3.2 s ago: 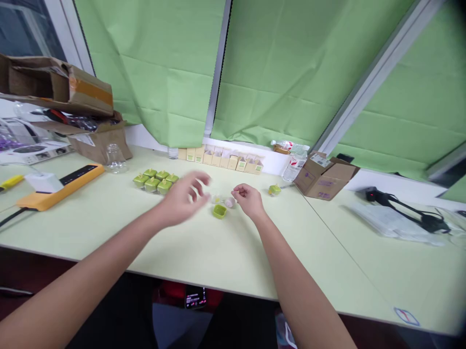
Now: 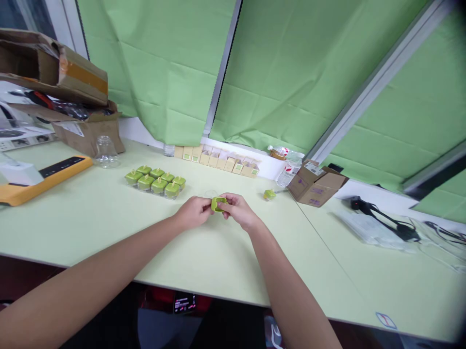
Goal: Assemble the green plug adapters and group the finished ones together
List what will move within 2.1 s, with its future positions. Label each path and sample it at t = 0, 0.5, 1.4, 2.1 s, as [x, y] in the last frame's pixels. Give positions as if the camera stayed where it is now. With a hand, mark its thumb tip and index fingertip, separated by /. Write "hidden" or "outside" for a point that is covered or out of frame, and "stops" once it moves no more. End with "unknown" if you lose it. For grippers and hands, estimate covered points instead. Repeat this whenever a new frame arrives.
green adapter shell: [218, 205] [216, 204] [210, 192] [215, 196]
white adapter insert: hidden hidden [226, 206] [226, 194]
left hand: [210, 209]/[213, 214] [207, 209]/[209, 214] [204, 195]/[206, 201] [209, 194]/[208, 204]
right hand: [216, 204]/[218, 204] [216, 204]/[217, 205] [229, 199]/[231, 198] [228, 198]/[228, 186]

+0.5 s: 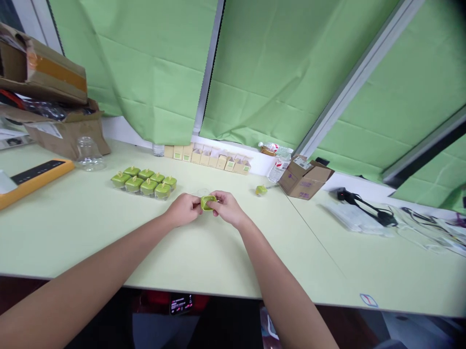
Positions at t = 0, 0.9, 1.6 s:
green adapter shell: [208, 203] [201, 191] [206, 194]
white adapter insert: hidden [218, 203] [217, 191]
left hand: [199, 208]/[201, 213] [195, 194]/[197, 200] [200, 193]/[199, 202]
right hand: [207, 203]/[208, 203] [220, 197]/[223, 195] [219, 196]/[218, 184]

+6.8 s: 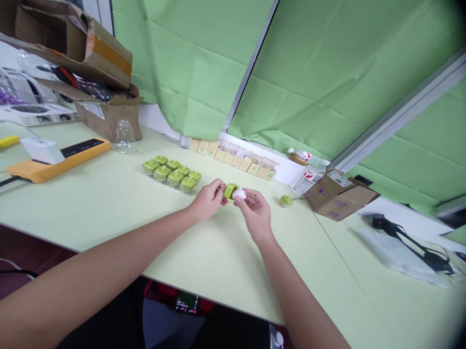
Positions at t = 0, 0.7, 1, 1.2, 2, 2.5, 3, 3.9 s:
white adapter insert: [239, 195] [238, 195] [237, 195] [237, 195] [234, 198] [231, 195] [233, 200] [228, 197]
left hand: [227, 188]/[226, 193] [233, 187]/[234, 192] [233, 186]/[238, 193] [233, 186]/[238, 193] [232, 188]/[236, 196] [227, 185]/[233, 195] [231, 189]/[235, 197] [228, 186]/[231, 195]

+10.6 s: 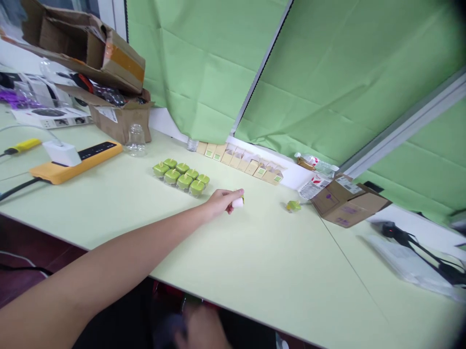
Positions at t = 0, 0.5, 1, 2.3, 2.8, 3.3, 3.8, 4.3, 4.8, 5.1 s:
green adapter shell: [242, 200] [241, 201] [241, 201] [246, 206] [251, 198] [240, 205] [238, 207] [266, 209] [301, 215] [302, 215]
white adapter insert: [237, 203] [236, 204] [235, 203] [244, 213] [246, 202] hidden hidden hidden hidden hidden
left hand: [244, 191]/[241, 203] [244, 191]/[241, 203] [244, 192]/[239, 206] [244, 217]/[238, 216] [238, 210]/[241, 190] [239, 216]/[243, 201] [240, 214]/[244, 204] [235, 214]/[240, 200] [235, 213]/[239, 204] [226, 188]/[230, 183]

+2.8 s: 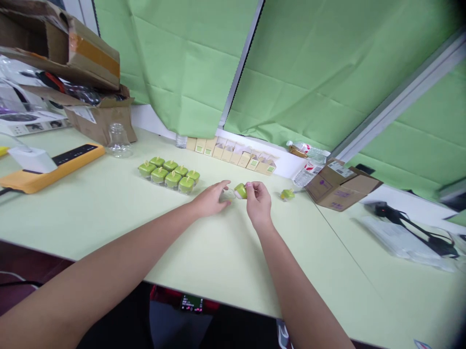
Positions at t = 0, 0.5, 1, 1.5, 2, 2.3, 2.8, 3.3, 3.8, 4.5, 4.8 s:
green adapter shell: [241, 190] [231, 198] [228, 200] [259, 199] [295, 202] stops
green plug adapter: [193, 176] [193, 176] [193, 176] [193, 176] [193, 176] [200, 181] [213, 188] [227, 197] [247, 195] [238, 196] [237, 197]
left hand: [230, 203]/[232, 183] [231, 209]/[235, 194] [232, 207]/[236, 197] [228, 207]/[232, 193] [227, 207]/[231, 197] [216, 182]/[220, 177] [205, 184]/[208, 188] [230, 206]/[233, 186] [225, 197]/[225, 185] [231, 195]/[220, 203] [230, 205]/[220, 206]
right hand: [248, 183]/[247, 188] [234, 192]/[232, 194] [230, 196]/[230, 196] [255, 200]/[256, 197] [289, 203]/[299, 200] [276, 190]/[285, 184] [238, 198]/[238, 193] [231, 198]/[229, 195] [251, 184]/[249, 189] [236, 197]/[236, 192] [236, 197]/[236, 194]

